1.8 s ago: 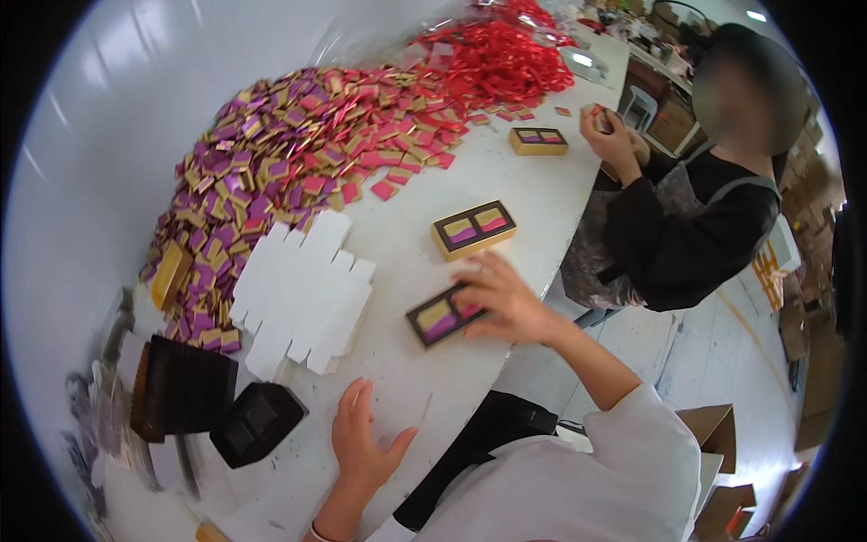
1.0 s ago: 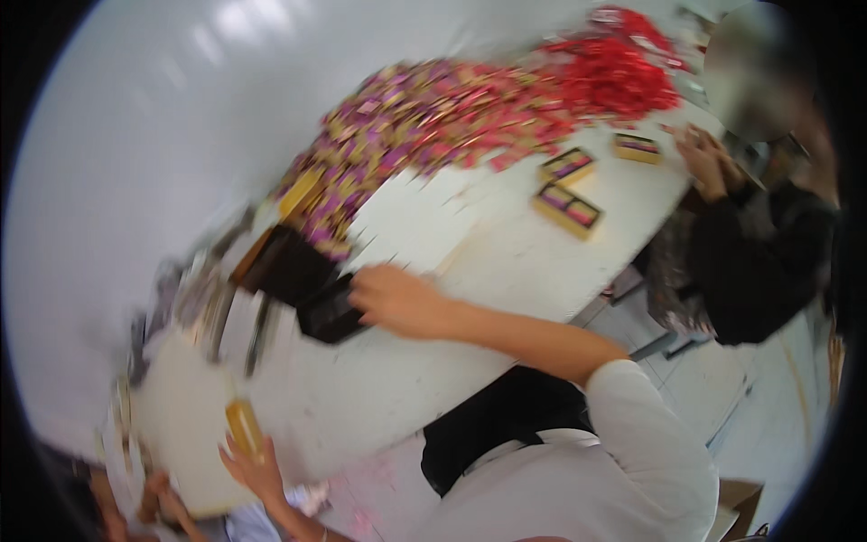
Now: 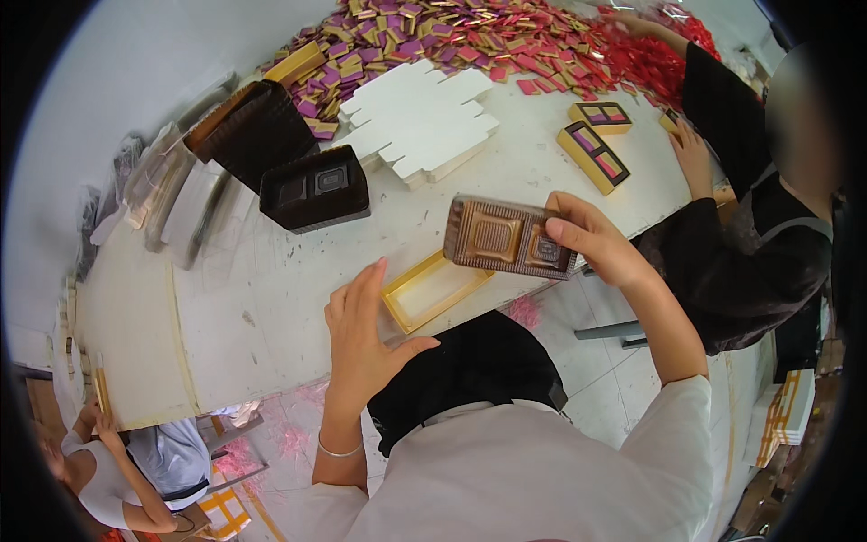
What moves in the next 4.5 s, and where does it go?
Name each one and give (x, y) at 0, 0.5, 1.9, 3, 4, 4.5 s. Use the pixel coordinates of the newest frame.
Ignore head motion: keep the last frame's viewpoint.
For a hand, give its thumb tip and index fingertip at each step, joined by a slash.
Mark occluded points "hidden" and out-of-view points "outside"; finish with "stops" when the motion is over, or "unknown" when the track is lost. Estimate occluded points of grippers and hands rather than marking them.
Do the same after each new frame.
gold box base: (433, 289) (432, 274) (449, 285) (426, 280) (441, 275) (457, 263)
brown plastic insert tray: (509, 237) (457, 277) (440, 270) (424, 266) (433, 255) (447, 248)
left hand: (424, 328)/(384, 260) (430, 322)/(410, 260) (433, 323)/(419, 262) (408, 317)/(399, 256) (429, 316)/(408, 248) (453, 307)/(420, 243)
right hand: (543, 213)/(542, 227) (489, 309)/(467, 224) (520, 274)/(490, 258) (484, 284)/(468, 267) (466, 253)/(449, 200) (425, 55)/(427, 49)

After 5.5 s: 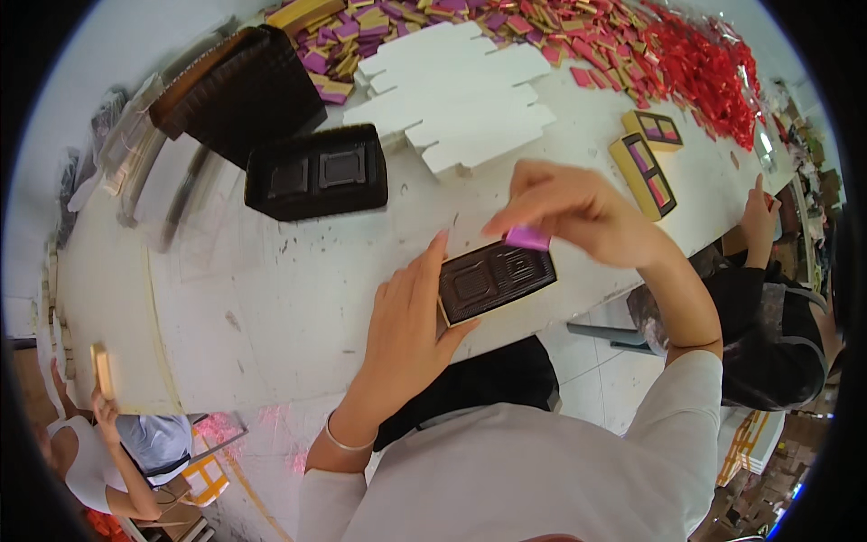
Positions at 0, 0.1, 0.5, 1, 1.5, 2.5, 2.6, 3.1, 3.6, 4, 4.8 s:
gold box base: (496, 283) (488, 296) (493, 291) (502, 281) (500, 282) (508, 276) (505, 275) (610, 193) stops
brown plastic insert tray: (496, 278) (491, 289) (496, 283) (505, 277) (501, 279) (509, 273) (505, 272) (616, 191) stops
purple and gold chocolate square: (527, 234) (488, 283) (475, 289) (471, 291) (468, 292) (477, 285) (476, 285) (605, 190) stops
pink and gold chocolate square: hidden hidden hidden hidden (562, 95) (519, 264) (522, 261) (632, 196) stops
gold box base: (103, 371) (103, 371) (103, 371) (103, 371) (103, 371) (103, 371) (103, 371) (103, 371) (316, 370) (406, 326) (472, 313)
brown plastic insert tray: (317, 172) (317, 172) (317, 172) (317, 172) (317, 172) (317, 172) (317, 172) (317, 172) (313, 166) (501, 267) (478, 292)
left hand: (471, 324)/(445, 239) (478, 324)/(455, 240) (477, 321)/(464, 247) (471, 325)/(455, 253) (471, 325)/(452, 255) (482, 322)/(460, 254) (485, 326)/(458, 253) (213, 340)/(160, 291) (370, 342)/(322, 295) (436, 333)/(401, 259) (444, 334)/(438, 265)
right hand: (520, 238)/(489, 217) (497, 280)/(470, 271) (489, 303)/(477, 282) (571, 89)/(578, 86) (579, 99)/(564, 101) (525, 279)/(536, 262) (524, 289)/(535, 267) (603, 193)/(617, 163) (372, 181)/(379, 173) (542, 192)/(534, 205) (552, 310)/(512, 279)

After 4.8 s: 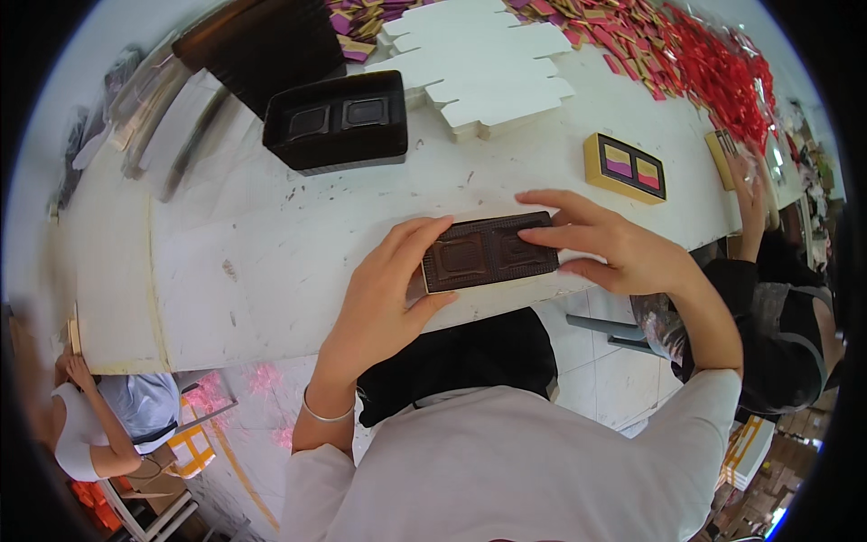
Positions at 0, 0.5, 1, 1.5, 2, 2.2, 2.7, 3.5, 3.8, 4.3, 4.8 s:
gold box base: (489, 255) (485, 259) (494, 251) (514, 249) (513, 245) (505, 242) (503, 234) (508, 227) (520, 220) (520, 221) (513, 224)
brown plastic insert tray: (489, 251) (483, 257) (492, 249) (507, 249) (508, 247) (500, 244) (500, 233) (506, 227) stops
purple and gold chocolate square: hidden hidden hidden hidden outside outside (523, 221) (488, 240) stops
pink and gold chocolate square: hidden hidden hidden hidden hidden hidden hidden hidden hidden (590, 32) (538, 217)
left hand: (450, 296)/(450, 220) (442, 296)/(445, 222) (456, 297)/(449, 222) (467, 297)/(453, 219) (470, 299)/(452, 220) (468, 298)/(448, 219) (486, 283)/(462, 207) (489, 283)/(469, 210) (476, 277)/(454, 202) (473, 283)/(452, 206) (475, 281)/(460, 203)
right hand: (563, 279)/(524, 242) (547, 292)/(518, 232) (586, 172)/(575, 123) (559, 40)/(569, 39) (514, 9)/(515, 1) outside (533, 203)/(530, 203) (502, 253)/(506, 255) (588, 78)/(589, 76) (591, 24)/(580, 21) (547, 247)/(543, 231)

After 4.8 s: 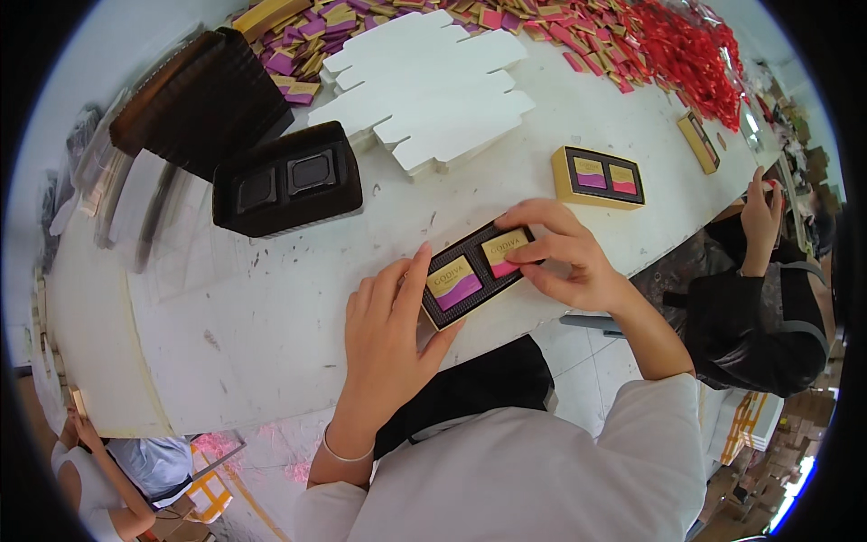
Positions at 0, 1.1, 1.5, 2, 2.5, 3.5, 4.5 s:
gold box base: (478, 272) (604, 139) stops
brown plastic insert tray: (478, 268) (611, 137) stops
purple and gold chocolate square: (454, 282) (598, 131) stops
pink and gold chocolate square: (507, 252) (629, 148) stops
gold box base: (268, 14) (268, 14) (268, 14) (268, 14) (268, 14) outside (470, 293)
brown plastic insert tray: (286, 180) (286, 180) (286, 180) (286, 180) (282, 177) (285, 185) (508, 280)
right hand: (521, 277)/(514, 263) (619, 158)/(632, 139) (427, 188)/(411, 158) (373, 177)/(364, 171) (350, 193)/(354, 184) outside (546, 293)/(524, 254)

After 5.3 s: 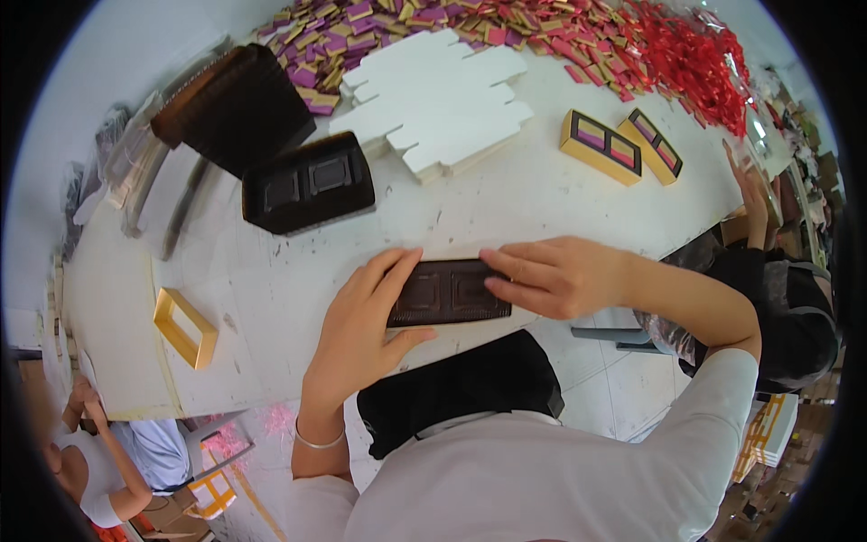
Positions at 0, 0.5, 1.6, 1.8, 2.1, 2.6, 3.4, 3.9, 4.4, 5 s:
gold box base: (448, 295) (445, 297) (445, 295) (440, 291) (440, 288) (443, 286) (446, 292) (448, 290) (440, 282) (435, 280)
brown plastic insert tray: (448, 291) (445, 293) (445, 289) (440, 284) (439, 282) (443, 283) (446, 289) (449, 287) (443, 278) (438, 276)
left hand: (433, 336)/(416, 253) (436, 336)/(414, 253) (430, 335)/(422, 253) (424, 333)/(418, 251) (439, 335)/(417, 261) (432, 331)/(409, 307) (434, 334)/(412, 307) (445, 338)/(412, 268) (454, 330)/(407, 257) (444, 327)/(402, 258)
right hand: (523, 286)/(499, 274) (521, 350)/(499, 233) (528, 287)/(502, 275) (524, 286)/(501, 273) (512, 292)/(512, 278) (501, 309)/(496, 286) (499, 318)/(471, 267) (498, 313)/(483, 289) (401, 89)/(395, 67) (420, 82)/(400, 57)

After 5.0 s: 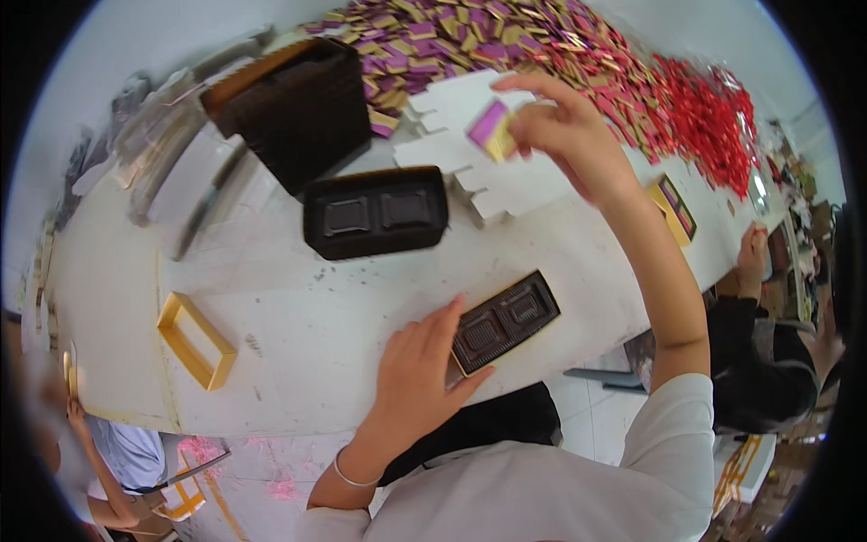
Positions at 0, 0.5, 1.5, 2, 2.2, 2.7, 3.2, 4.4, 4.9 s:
gold box base: (503, 325) (524, 336) (578, 301) (566, 299) (565, 314) (560, 327) (556, 327) (671, 272) (671, 272)
brown plastic insert tray: (503, 321) (523, 328) (573, 300) (561, 300) (558, 313) (555, 325) (551, 325) (675, 264) (675, 264)
purple and gold chocolate square: (494, 130) (515, 342) (552, 310) (541, 309) (540, 323) (538, 340) (535, 338) (664, 252) (664, 252)
pink and gold chocolate square: hidden hidden (640, 121) (631, 182) (613, 286) (586, 314) (570, 312) (684, 277) (684, 277)
gold box base: (196, 340) (196, 340) (196, 340) (196, 340) (196, 340) (196, 340) (196, 340) (415, 321) (430, 330)
brown plastic insert tray: (375, 211) (375, 211) (375, 211) (375, 211) (375, 211) (375, 211) (375, 211) (383, 208) (472, 205)
left hand: (487, 367)/(461, 297) (497, 360)/(486, 296) (482, 369)/(468, 306) (480, 371)/(467, 308) (488, 366)/(478, 303) (515, 367)/(492, 314) (511, 366)/(496, 311) (480, 367)/(464, 349) (408, 376)/(383, 303)
right hand: (514, 127)/(494, 95) (508, 334)/(494, 324) (611, 119)/(620, 108) (613, 174)/(596, 172) (588, 272)/(571, 261) (564, 339)/(568, 309) (551, 328)/(558, 316) (442, 223)/(450, 217) (531, 238)/(501, 234)

